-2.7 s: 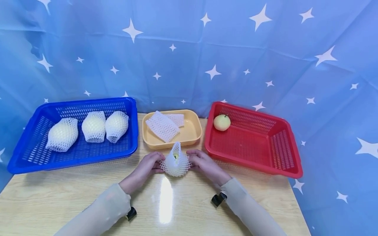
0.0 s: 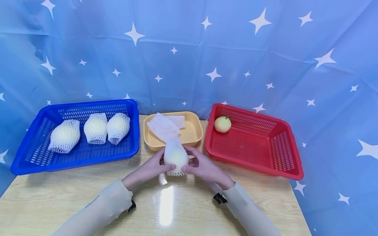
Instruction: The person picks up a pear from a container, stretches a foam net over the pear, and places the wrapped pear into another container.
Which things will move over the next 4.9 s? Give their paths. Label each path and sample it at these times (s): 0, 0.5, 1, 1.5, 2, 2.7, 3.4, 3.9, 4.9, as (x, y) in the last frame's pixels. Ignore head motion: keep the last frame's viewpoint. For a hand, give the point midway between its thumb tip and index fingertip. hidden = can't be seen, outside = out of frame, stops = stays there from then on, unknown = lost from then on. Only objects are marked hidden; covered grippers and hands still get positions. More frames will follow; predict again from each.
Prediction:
yellow-green pear: (176, 159) (173, 155) (173, 152) (174, 151) (180, 149) (191, 145) (191, 145) (190, 145) (174, 149)
white foam net: (176, 158) (173, 154) (173, 151) (174, 149) (180, 148) (191, 144) (191, 143) (190, 144) (174, 148)
left hand: (179, 155) (174, 149) (175, 148) (177, 147) (175, 147) (184, 154) (184, 156) (180, 153) (178, 143)
right hand: (186, 157) (188, 160) (188, 163) (192, 148) (191, 146) (198, 139) (198, 139) (196, 139) (193, 144)

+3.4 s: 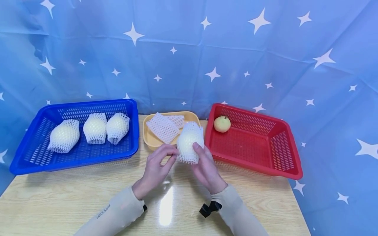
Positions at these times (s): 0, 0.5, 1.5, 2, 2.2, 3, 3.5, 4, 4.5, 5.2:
yellow-green pear: (190, 144) (190, 144) (174, 149) (171, 146) (172, 147) (150, 134) (120, 129) (105, 133) (102, 134) (100, 137)
white foam net: (190, 143) (190, 144) (174, 148) (171, 145) (172, 146) (150, 134) (120, 128) (106, 132) (104, 134) (100, 137)
left hand: (183, 156) (180, 153) (177, 142) (175, 141) (176, 143) (154, 129) (122, 124) (109, 137) (106, 136) (101, 140)
right hand: (197, 138) (195, 139) (192, 144) (185, 157) (187, 157) (189, 158) (192, 156) (191, 156) (191, 155) (141, 162)

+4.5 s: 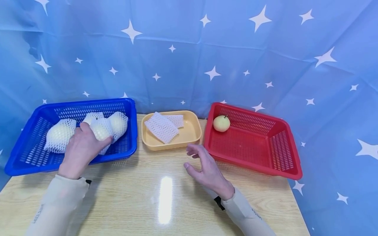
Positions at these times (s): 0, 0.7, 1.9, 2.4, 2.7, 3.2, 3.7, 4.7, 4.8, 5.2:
yellow-green pear: (100, 134) (97, 138) (102, 143) stops
white foam net: (101, 134) (98, 137) (103, 143) stops
left hand: (103, 136) (99, 140) (104, 137) (123, 124) (148, 129) (198, 154) (213, 165) unknown
right hand: (190, 156) (139, 162) (133, 160) (165, 149) (188, 145) unknown

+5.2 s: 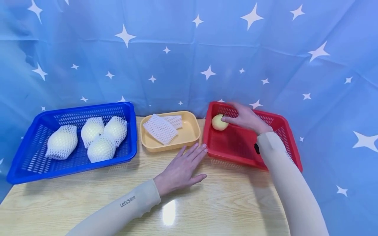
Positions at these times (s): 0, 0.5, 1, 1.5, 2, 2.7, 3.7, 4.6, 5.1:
yellow-green pear: (220, 122) (219, 122) (219, 122) (218, 123) (221, 115) (214, 128) (184, 172) (175, 168) (177, 168)
right hand: (229, 112) (223, 120) (222, 121) (221, 123) (225, 114) (216, 128) (185, 173) (176, 167) (179, 167)

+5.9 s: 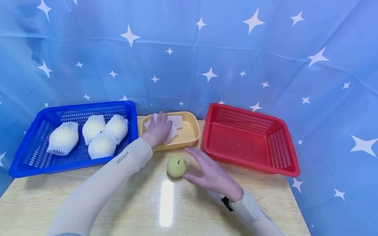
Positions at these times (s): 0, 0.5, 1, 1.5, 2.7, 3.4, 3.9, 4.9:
white foam net: (168, 131) (166, 131) (166, 123) (155, 115) (153, 130) (146, 133) (152, 150) (165, 145)
left hand: (172, 127) (171, 126) (171, 118) (167, 118) (168, 142) (163, 138) (177, 143) (174, 141)
right hand: (189, 162) (191, 161) (192, 157) (190, 151) (188, 134) (190, 134) (185, 143) (191, 143)

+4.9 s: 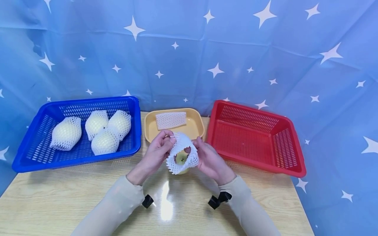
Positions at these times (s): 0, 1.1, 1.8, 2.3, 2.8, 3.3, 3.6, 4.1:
white foam net: (181, 153) (181, 163) (179, 163) (181, 164) (180, 164) (181, 162) stops
left hand: (179, 139) (174, 155) (171, 159) (172, 160) (173, 160) (184, 160) (186, 162) (186, 163)
right hand: (196, 141) (193, 152) (196, 156) (199, 159) (199, 162) (191, 163) stops

